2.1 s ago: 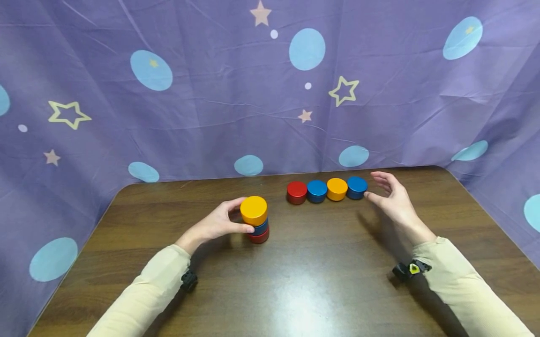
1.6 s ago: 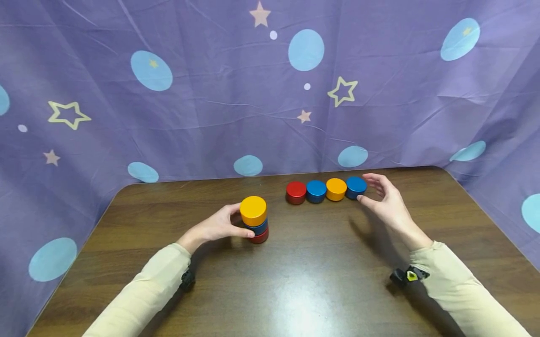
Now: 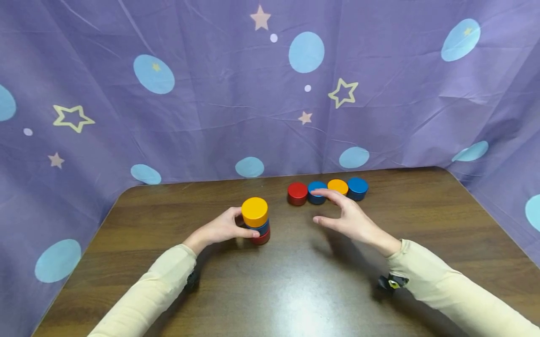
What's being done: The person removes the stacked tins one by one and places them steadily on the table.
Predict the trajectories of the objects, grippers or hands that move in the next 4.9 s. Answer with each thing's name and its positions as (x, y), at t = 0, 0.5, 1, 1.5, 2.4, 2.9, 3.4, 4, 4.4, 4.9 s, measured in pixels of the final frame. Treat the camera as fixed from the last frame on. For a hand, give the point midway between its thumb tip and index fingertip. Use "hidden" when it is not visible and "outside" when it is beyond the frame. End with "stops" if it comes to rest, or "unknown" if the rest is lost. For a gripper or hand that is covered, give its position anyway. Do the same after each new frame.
yellow round tin: (255, 212) (255, 212) (255, 212) (255, 212) (263, 211) (284, 209) (308, 208) (338, 209) (357, 206) (374, 201)
right hand: (307, 206) (287, 210) (268, 214) (256, 212) (261, 209) (282, 207) (305, 207) (334, 207) (354, 205) (372, 200)

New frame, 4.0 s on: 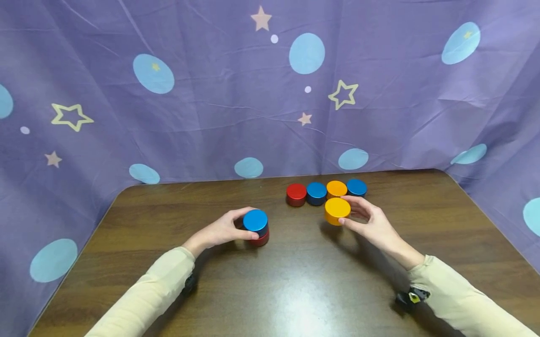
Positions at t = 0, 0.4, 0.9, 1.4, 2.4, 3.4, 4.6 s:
yellow round tin: (337, 211) (356, 208) (373, 203) (379, 198) (376, 187) stops
right hand: (333, 209) (353, 207) (371, 202) (377, 196) (373, 185) (380, 181) (345, 186)

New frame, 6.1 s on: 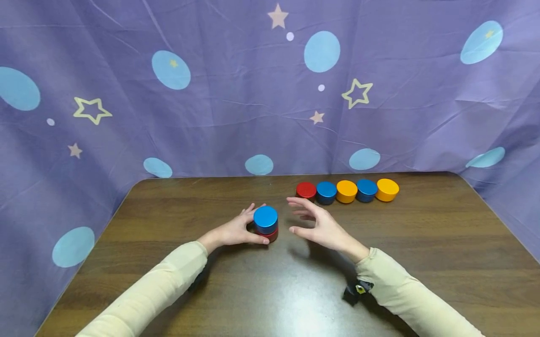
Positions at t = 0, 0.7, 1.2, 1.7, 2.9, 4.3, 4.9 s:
blue round tin: (266, 220) (266, 220) (272, 220) (294, 218) (354, 201) (410, 199) (415, 194)
right hand: (282, 214) (262, 216) (268, 216) (290, 213) (350, 197) (406, 195) (411, 188)

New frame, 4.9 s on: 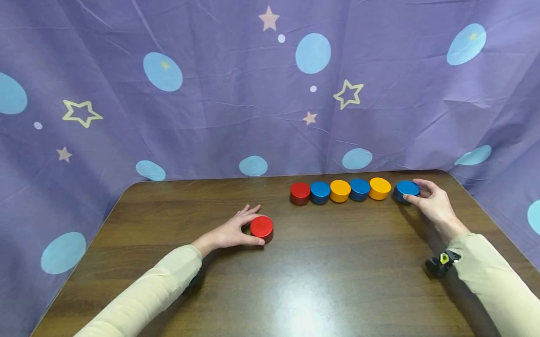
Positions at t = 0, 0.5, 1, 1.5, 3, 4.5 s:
red round tin: (262, 229) (262, 229) (262, 229) (261, 229) (256, 208) (275, 195)
right hand: (403, 187) (397, 185) (396, 184) (406, 189) (385, 215) unknown

